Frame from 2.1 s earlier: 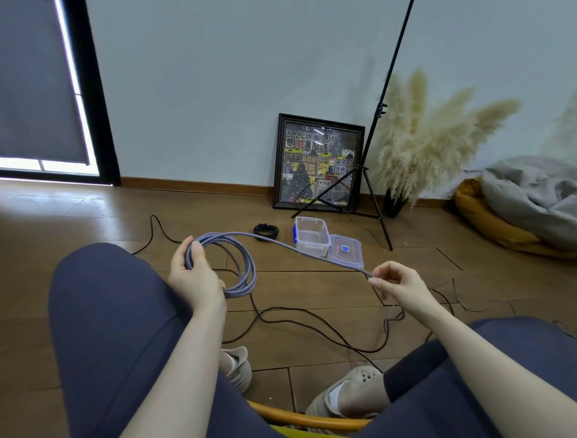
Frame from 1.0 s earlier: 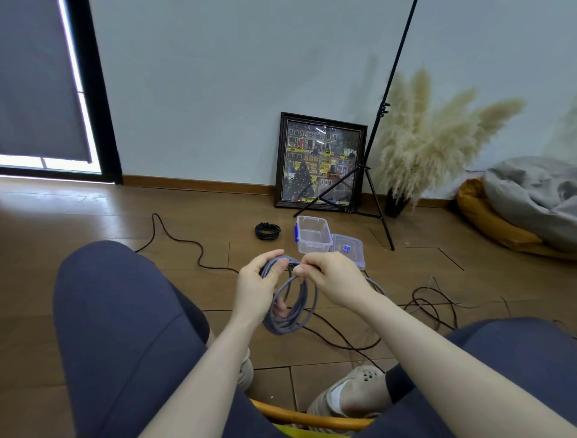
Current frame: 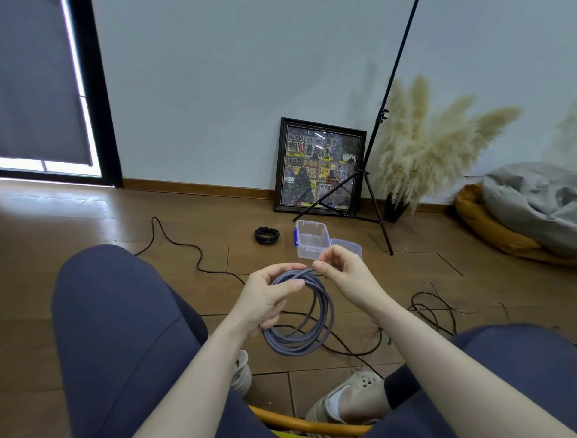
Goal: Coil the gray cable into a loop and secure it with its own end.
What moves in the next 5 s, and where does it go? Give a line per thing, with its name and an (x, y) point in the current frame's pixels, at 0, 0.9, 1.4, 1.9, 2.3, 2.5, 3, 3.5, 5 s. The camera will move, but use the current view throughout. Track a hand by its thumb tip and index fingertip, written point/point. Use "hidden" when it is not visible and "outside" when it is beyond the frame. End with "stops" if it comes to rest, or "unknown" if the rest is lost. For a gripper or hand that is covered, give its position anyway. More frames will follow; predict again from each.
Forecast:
gray cable: (298, 312) (296, 302) (296, 303) (282, 290) (264, 276) (250, 275) (266, 287) (283, 298) (296, 313)
left hand: (303, 280)/(307, 269) (287, 267)/(289, 254) (283, 264)/(292, 252) (263, 253)/(272, 248) (234, 249)/(243, 242) (216, 253)/(223, 245) (245, 252)/(252, 245) (274, 263)/(281, 255) (298, 276)/(306, 266)
right hand: (313, 263)/(316, 266) (312, 268)/(313, 286) (307, 278)/(312, 282) (321, 284)/(320, 285) (362, 294)/(369, 292) (368, 287)/(372, 283) (360, 271)/(359, 275) (303, 283)/(305, 292) (298, 264)/(307, 260)

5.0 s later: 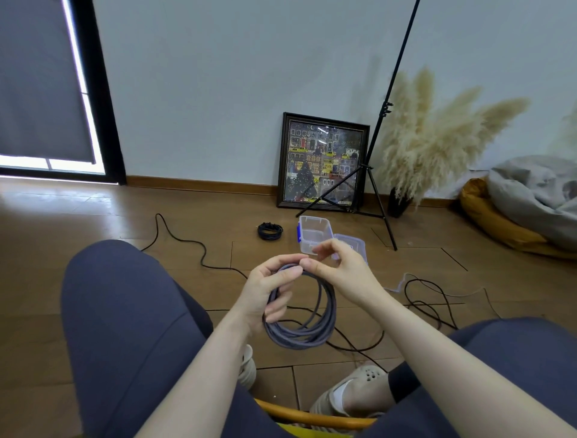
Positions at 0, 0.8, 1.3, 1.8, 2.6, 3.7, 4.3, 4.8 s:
gray cable: (300, 307) (300, 297) (300, 291) (299, 293) (300, 290) (277, 277) (249, 268) (269, 281)
left hand: (302, 270)/(310, 260) (286, 259)/(290, 255) (289, 256)/(287, 239) (281, 254)/(290, 246) (278, 256)/(274, 241) (248, 249)/(252, 241) (217, 247)/(216, 238) (245, 250)/(244, 238)
right hand: (302, 259)/(311, 254) (312, 262)/(309, 275) (319, 261)/(309, 243) (314, 264)/(310, 244) (319, 280)/(316, 255) (341, 271)/(345, 281) (386, 268)/(387, 270) (350, 277)/(343, 275)

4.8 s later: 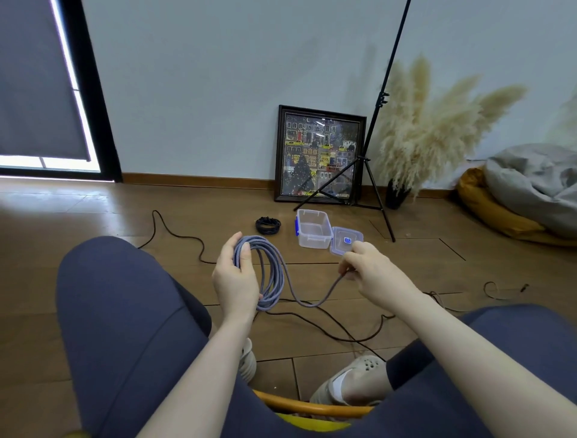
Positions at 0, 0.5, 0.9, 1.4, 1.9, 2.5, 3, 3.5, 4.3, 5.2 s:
gray cable: (266, 274) (267, 276) (271, 281) (274, 284) (279, 301) (284, 302) (278, 291) (284, 296) (288, 299) (292, 300)
left hand: (241, 244)/(239, 232) (244, 246)/(241, 234) (252, 248)/(248, 237) (256, 250)/(254, 239) (270, 263)/(267, 248) (271, 263)/(270, 251) (258, 258)/(256, 248) (269, 261)/(270, 252) (286, 263)/(289, 250) (290, 256)/(290, 249)
right hand: (347, 268)/(340, 267) (356, 262)/(354, 264) (336, 283)/(329, 284) (333, 280)/(334, 280) (341, 278)/(343, 282) (318, 271)/(330, 278) (324, 271)/(335, 274) (302, 284)/(318, 291) (292, 286)/(294, 301) (293, 302)/(317, 264)

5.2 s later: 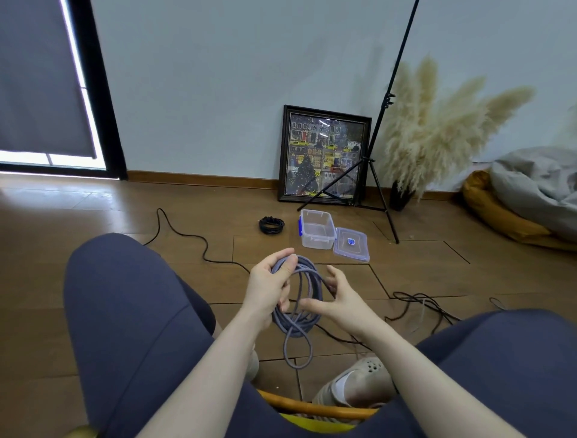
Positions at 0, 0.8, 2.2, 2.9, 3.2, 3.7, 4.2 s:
gray cable: (297, 301) (296, 299) (294, 290) (286, 288) (289, 291) (300, 297) (302, 296)
left hand: (296, 256)/(295, 249) (300, 267)/(302, 255) (286, 258)/(285, 245) (268, 257)/(266, 248) (278, 257)/(278, 247) (296, 267)/(297, 253) (297, 264)/(302, 252)
right hand: (298, 302)/(322, 265) (326, 275)/(323, 261) (311, 298)/(320, 320) (310, 301)/(325, 300) (298, 296)/(308, 290) (323, 276)/(315, 273) (317, 275)/(331, 247)

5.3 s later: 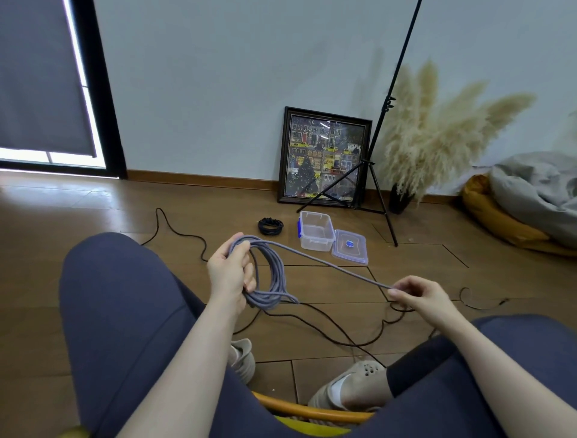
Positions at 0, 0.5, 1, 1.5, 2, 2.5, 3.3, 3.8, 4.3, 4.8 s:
gray cable: (265, 274) (260, 283) (283, 300) (299, 314) (304, 305) (304, 297) (306, 304) (309, 307) (312, 322) (317, 327)
left hand: (246, 244)/(244, 233) (248, 252)/(241, 240) (285, 265)/(283, 249) (301, 260)/(315, 266) (299, 268)/(295, 259) (298, 265)/(294, 250) (297, 263)/(292, 276) (302, 268)/(308, 254) (316, 287)/(318, 273) (312, 283)/(325, 281)
right hand: (389, 295)/(392, 295) (375, 283)/(377, 285) (290, 294)/(291, 297) (298, 273)/(311, 260) (315, 299)/(315, 293) (320, 285)/(314, 279) (323, 287)/(319, 286) (326, 291)/(323, 293) (332, 307)/(326, 305) (335, 310)/(331, 307)

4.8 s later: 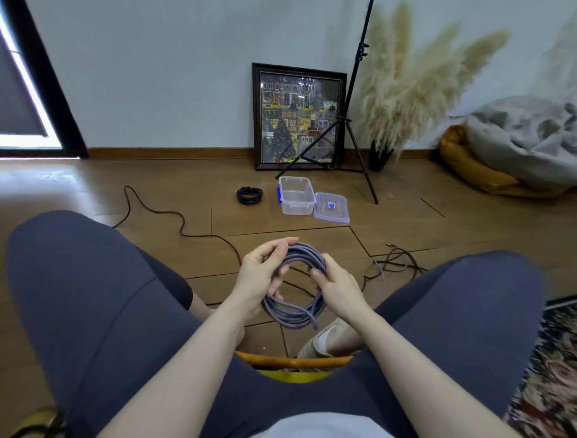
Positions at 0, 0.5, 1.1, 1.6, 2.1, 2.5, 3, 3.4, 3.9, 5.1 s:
gray cable: (295, 285) (256, 249) (227, 243) (241, 253) (262, 271) (268, 265) (273, 269) (266, 256) (244, 242) (246, 249)
left hand: (286, 244)/(299, 240) (233, 213)/(242, 209) (195, 210)/(200, 207) (226, 216)/(228, 212) (252, 228)/(260, 221) (247, 219)/(262, 219) (267, 227)/(274, 222) (245, 219)/(248, 215) (206, 214)/(210, 212) (225, 214)/(222, 208)
right hand: (312, 267)/(308, 265) (305, 243)/(301, 240) (335, 221)/(344, 226) (281, 252)/(271, 254) (249, 263)/(254, 253) (251, 240)/(276, 234) (278, 220)/(289, 221) (313, 223)/(312, 228) (345, 226)/(346, 227) (272, 261)/(279, 258)

